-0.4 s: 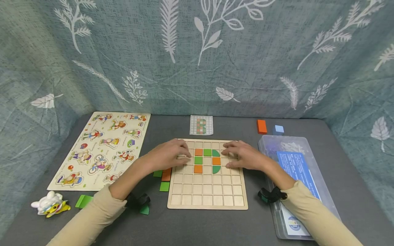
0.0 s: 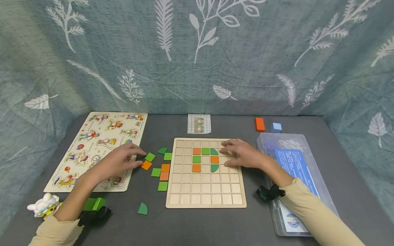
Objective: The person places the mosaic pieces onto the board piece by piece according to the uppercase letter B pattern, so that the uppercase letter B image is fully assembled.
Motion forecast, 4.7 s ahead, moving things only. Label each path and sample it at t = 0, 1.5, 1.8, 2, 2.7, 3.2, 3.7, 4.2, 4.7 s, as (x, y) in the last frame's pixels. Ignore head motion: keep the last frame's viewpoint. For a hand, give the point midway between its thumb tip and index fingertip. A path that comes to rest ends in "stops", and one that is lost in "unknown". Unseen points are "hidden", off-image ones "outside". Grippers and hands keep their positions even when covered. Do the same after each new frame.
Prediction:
light green square tile: (150, 157) (150, 157) (153, 153) (167, 154) (205, 168) stops
left hand: (139, 158) (145, 156) (149, 153) (162, 155) (197, 169) (200, 170) (199, 172) (165, 152) (158, 152)

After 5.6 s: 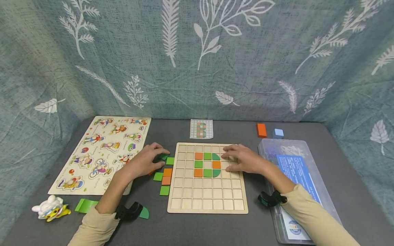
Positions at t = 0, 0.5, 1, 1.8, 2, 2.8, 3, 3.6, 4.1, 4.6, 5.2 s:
dark green quarter-circle tile: (163, 157) (163, 159) (188, 157) (216, 184) stops
dark green quarter-circle tile: (144, 213) (144, 213) (144, 213) (144, 213) (144, 213) (144, 213) (144, 213) (144, 213) (144, 213) (144, 214) (206, 207)
left hand: (160, 157) (160, 159) (185, 159) (209, 185) (209, 186) (210, 184) (208, 184) (160, 184) (142, 207) (141, 212) (198, 206)

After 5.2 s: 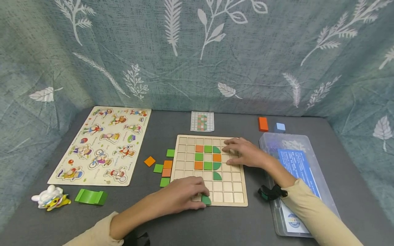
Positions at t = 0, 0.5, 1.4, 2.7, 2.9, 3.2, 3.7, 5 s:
dark green quarter-circle tile: (206, 200) (220, 194) (220, 197) stops
light green square tile: (159, 168) (159, 168) (159, 168) (159, 168) (159, 168) (159, 168) (159, 168) (211, 187)
left hand: (198, 199) (212, 192) (213, 195) (190, 179) (162, 164) (152, 168) (156, 164) (206, 187)

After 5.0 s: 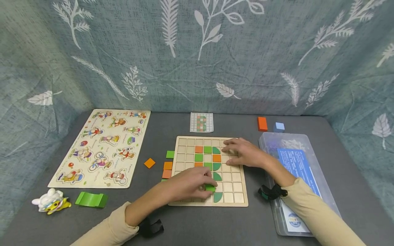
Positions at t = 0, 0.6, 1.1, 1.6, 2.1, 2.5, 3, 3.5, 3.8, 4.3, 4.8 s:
light green square tile: (211, 188) (216, 187) stops
orange square tile: (150, 163) (150, 163) (150, 163) (150, 163) (150, 163) (150, 163) (151, 163) (153, 161) (160, 159) (199, 180) (207, 180)
left hand: (206, 188) (211, 188) (212, 187) (210, 188) (179, 162) (147, 162) (148, 161) (151, 161) (157, 160) (193, 181) (200, 182)

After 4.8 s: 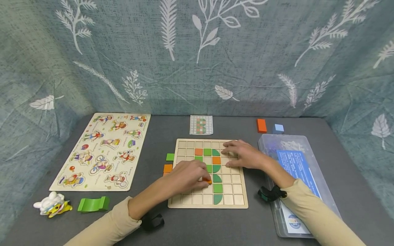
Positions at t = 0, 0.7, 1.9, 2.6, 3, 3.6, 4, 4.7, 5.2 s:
pale orange square tile: hidden hidden (167, 176) (165, 177) (162, 178) (163, 177) (182, 186) (197, 190) (199, 190)
left hand: (201, 183) (202, 178) (158, 174) (157, 177) (155, 180) (159, 179) (176, 186) (190, 187) (192, 188)

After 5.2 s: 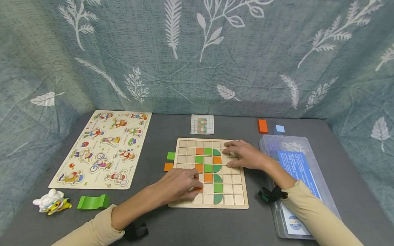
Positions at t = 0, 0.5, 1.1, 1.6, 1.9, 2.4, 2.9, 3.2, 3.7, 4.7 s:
orange square tile: (169, 167) (169, 167) (169, 167) (168, 168) (169, 168) (168, 168) (182, 180) (202, 195) (207, 200) (211, 198)
left hand: (192, 187) (192, 188) (163, 162) (163, 169) (163, 169) (164, 169) (176, 181) (194, 196) (199, 200) (201, 200)

